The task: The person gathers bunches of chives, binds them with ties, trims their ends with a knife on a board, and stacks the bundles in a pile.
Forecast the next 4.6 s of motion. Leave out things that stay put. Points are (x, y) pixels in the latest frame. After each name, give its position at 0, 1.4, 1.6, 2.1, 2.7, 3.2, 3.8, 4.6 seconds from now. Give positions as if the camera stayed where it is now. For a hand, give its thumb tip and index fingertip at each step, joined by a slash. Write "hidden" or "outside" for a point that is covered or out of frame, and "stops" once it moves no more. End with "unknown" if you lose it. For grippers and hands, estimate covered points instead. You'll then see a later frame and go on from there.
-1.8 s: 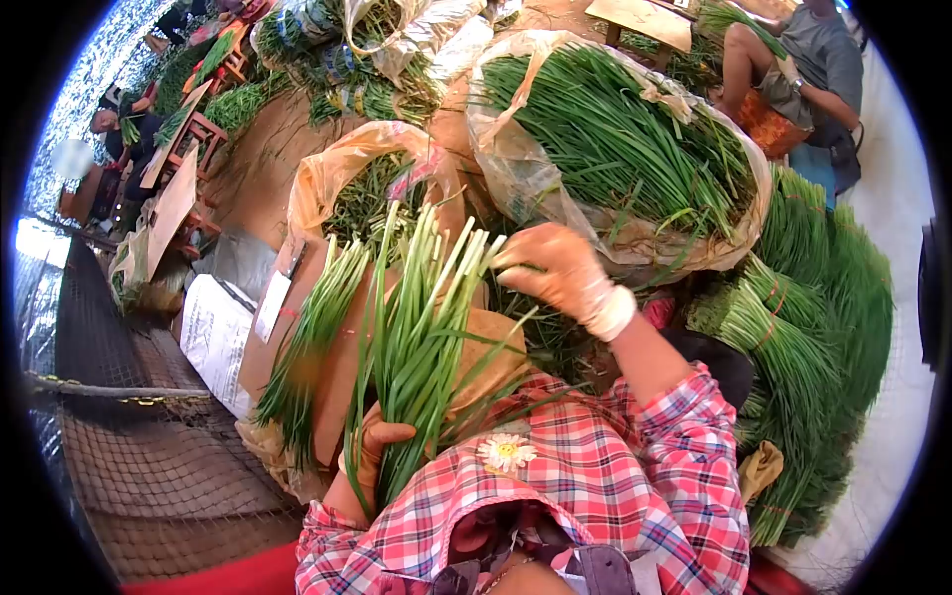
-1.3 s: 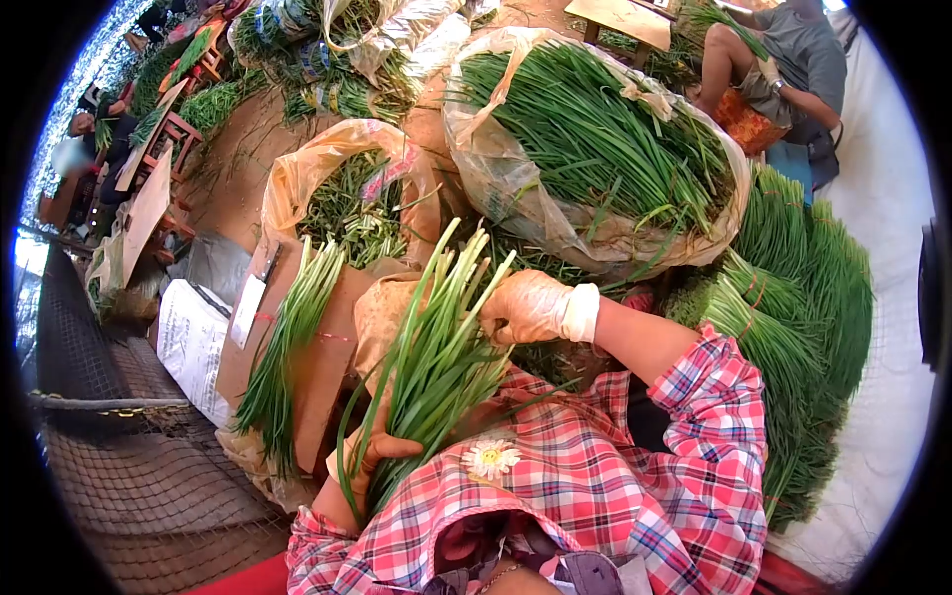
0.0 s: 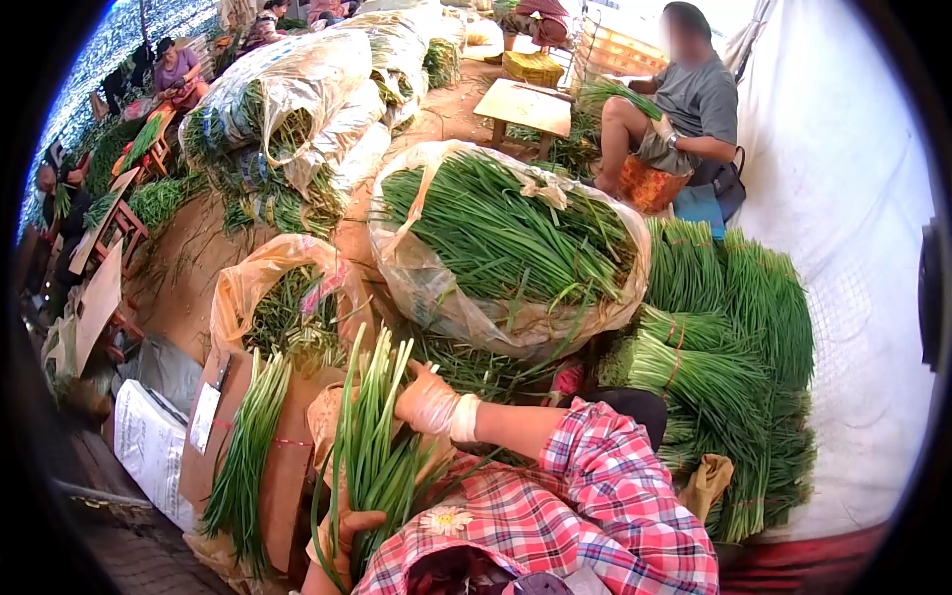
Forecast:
bunch of chives with pale stems: (369, 439) (345, 428) (333, 416) (401, 416) (409, 396) (403, 394) (343, 422) (371, 415)
left hand: (379, 523)/(367, 464) (362, 500)/(357, 458) (354, 504)/(355, 457) (401, 496)/(372, 419) (440, 489)/(415, 440) (415, 480)/(393, 439) (347, 489)/(313, 449) (364, 476)/(337, 433)
right hand: (410, 411)/(393, 397) (456, 390)/(438, 394) (442, 375)/(420, 380) (404, 393)/(380, 380) (419, 392)/(387, 374) (430, 333)/(430, 345) (479, 339)/(481, 306) (397, 348)/(404, 314)

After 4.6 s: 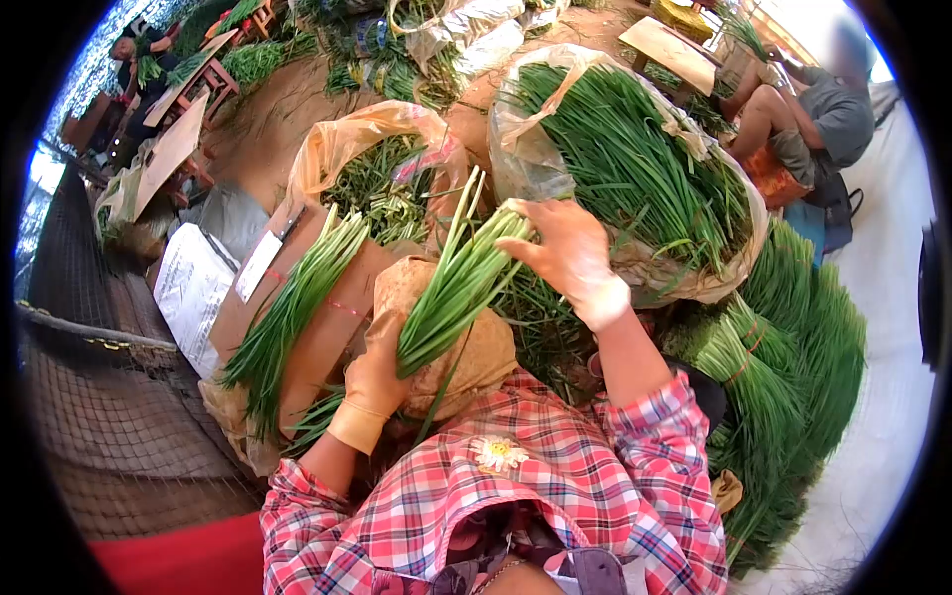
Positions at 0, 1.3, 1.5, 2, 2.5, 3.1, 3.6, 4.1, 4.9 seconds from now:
bunch of chives with pale stems: (446, 305) (446, 327) (459, 323) (463, 382) (431, 348) (440, 327) (445, 323) (448, 322) (439, 321)
left hand: (411, 369)/(399, 315) (406, 378)/(400, 318) (402, 379)/(400, 317) (399, 393)/(434, 350) (393, 416)/(384, 364) (430, 414)/(418, 366) (433, 408)/(418, 364) (434, 406)/(425, 364) (420, 409)/(421, 369)
right hand: (504, 240)/(522, 205) (470, 305)/(480, 310) (517, 324)/(512, 340) (508, 345)/(463, 297) (582, 257)/(584, 265) (514, 286)/(529, 251) (491, 311)/(502, 312) (562, 307)/(562, 299) (524, 337)/(518, 314)

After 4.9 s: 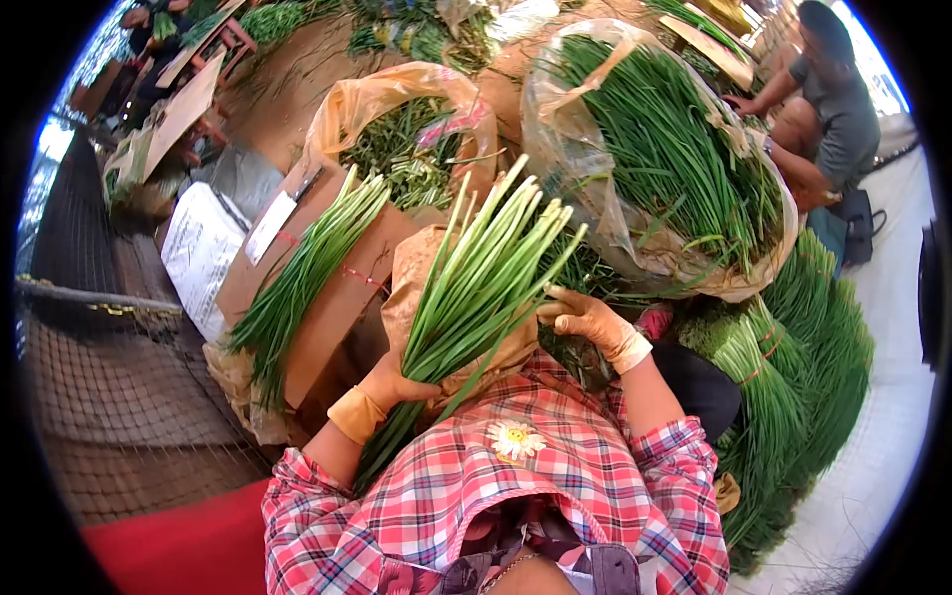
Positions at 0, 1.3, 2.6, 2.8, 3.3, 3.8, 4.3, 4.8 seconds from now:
bunch of chives with pale stems: (464, 297) (297, 256) (311, 288) (316, 275) stops
left hand: (438, 389)/(441, 347) (274, 386)/(272, 338) (290, 313)/(284, 308) (285, 313)/(281, 313) (305, 297)/(303, 309) (248, 399)/(249, 408) (289, 301)/(288, 313) (275, 365)/(284, 363)
right hand: (552, 321)/(545, 295) (291, 301)/(286, 269) (326, 268)/(316, 259) (327, 271)/(319, 260) (326, 267)/(321, 259) (331, 273)/(320, 256) (334, 275)/(321, 255) (329, 269)/(315, 251)

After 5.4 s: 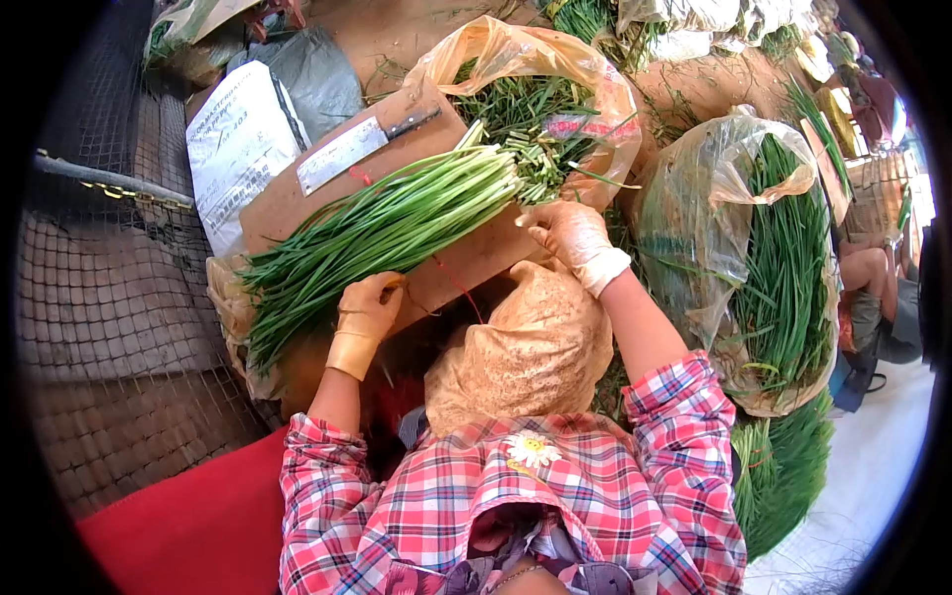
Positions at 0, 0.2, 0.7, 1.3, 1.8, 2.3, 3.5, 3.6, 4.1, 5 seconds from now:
thick leafy bunch of chives: hidden hidden hidden (784, 285) (784, 285) (777, 288) (784, 297) (780, 291) (816, 318) (823, 313)
left hand: (402, 292)/(401, 278) (403, 288)/(400, 274) (401, 292)/(394, 277) (648, 366)/(663, 349) (684, 429)/(697, 410) (663, 409)/(674, 395) (751, 393)/(754, 385) (755, 391)/(757, 384) (787, 373)/(791, 365) (783, 389)/(789, 380)
right hand: (528, 237)/(524, 222) (509, 224)/(497, 209) (526, 214)/(521, 194) (766, 367)/(808, 363) (751, 365)/(793, 353) (758, 376)/(799, 352) (780, 386)/(793, 361) (771, 381)/(788, 359) (816, 393)/(828, 362) (817, 399)/(846, 368)

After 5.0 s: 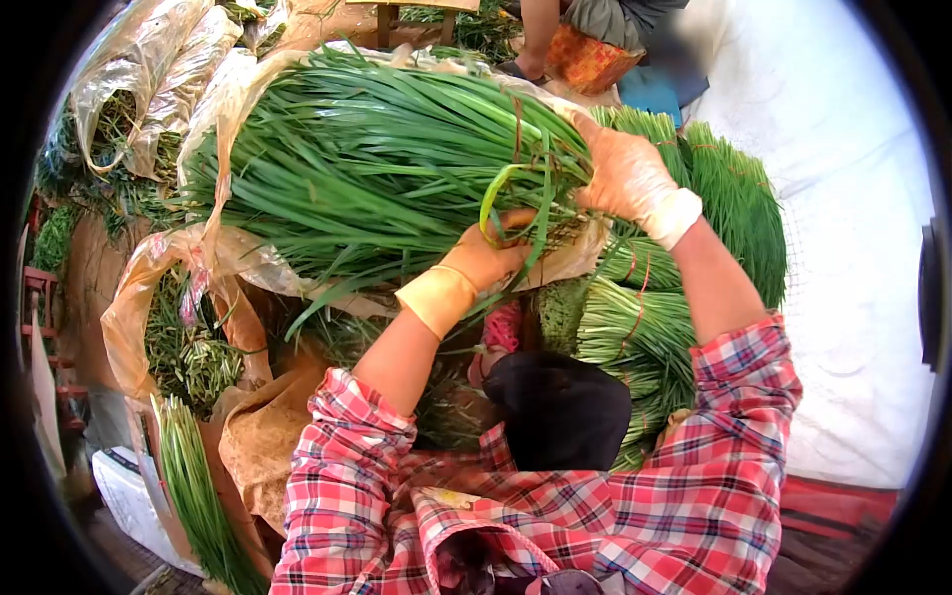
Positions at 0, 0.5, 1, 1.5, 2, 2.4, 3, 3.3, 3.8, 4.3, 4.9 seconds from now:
thick leafy bunch of chives: (431, 134) (518, 16) (385, 237) (325, 314) (274, 262) (322, 373) (228, 405) (202, 446) (208, 457) (331, 414) (329, 551)
left hand: (526, 247)/(527, 223) (496, 193)/(468, 177) (364, 438)/(328, 314) (333, 367)/(365, 336) (364, 417)/(323, 366) (372, 437)/(342, 394) (291, 426)/(273, 387) (249, 469)/(215, 419) (247, 463)/(220, 432) (349, 442)/(320, 407) (290, 546)/(339, 504)
right hand: (579, 196)/(570, 111) (729, 130)/(734, 34) (453, 412)/(448, 342) (435, 467)/(420, 381) (317, 444)/(292, 356) (353, 449)/(341, 383) (489, 228)/(479, 186) (500, 206)/(495, 184) (454, 393)/(415, 319) (326, 457)/(299, 426) (332, 555)/(283, 561)

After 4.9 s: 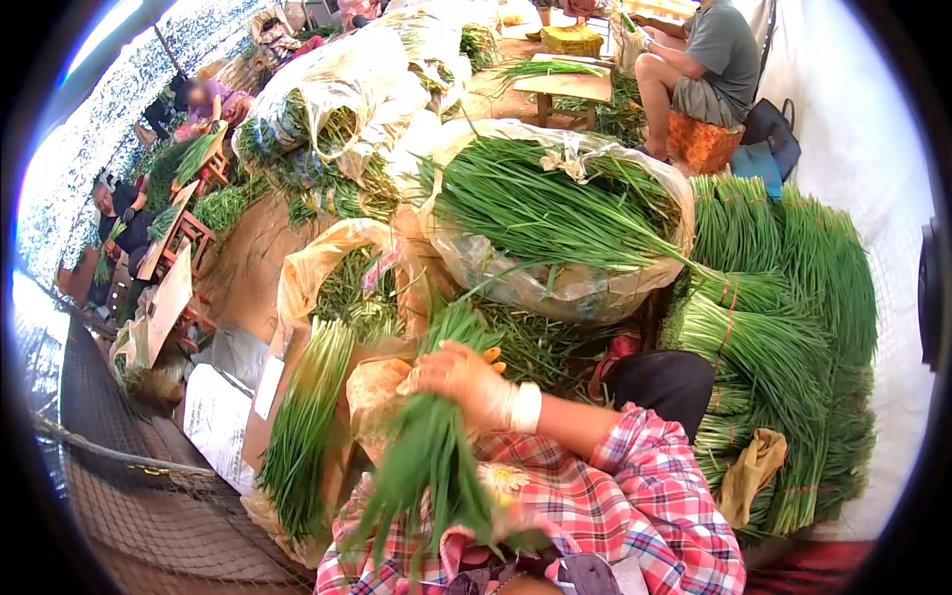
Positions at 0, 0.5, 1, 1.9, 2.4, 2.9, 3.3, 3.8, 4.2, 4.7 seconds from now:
thick leafy bunch of chives: (434, 424) (385, 369) (398, 342) (368, 393) (408, 368) (412, 386) (414, 379) (416, 384) (405, 408) (388, 401)
left hand: (422, 369)/(474, 363) (394, 385)/(406, 361) (431, 427)/(404, 383) (361, 465)/(346, 437) (385, 439)/(365, 399) (387, 449)/(366, 409) (381, 448)/(368, 409) (382, 459)/(362, 417) (365, 458)/(358, 417) (325, 450)/(328, 408)
right hand: (445, 403)/(408, 377) (484, 357)/(455, 372) (399, 346)/(387, 333) (595, 224)/(579, 230) (437, 341)/(444, 334) (457, 338)/(473, 314) (452, 344)/(448, 328) (505, 295)/(500, 292) (450, 340)/(434, 302) (571, 322)/(580, 316)

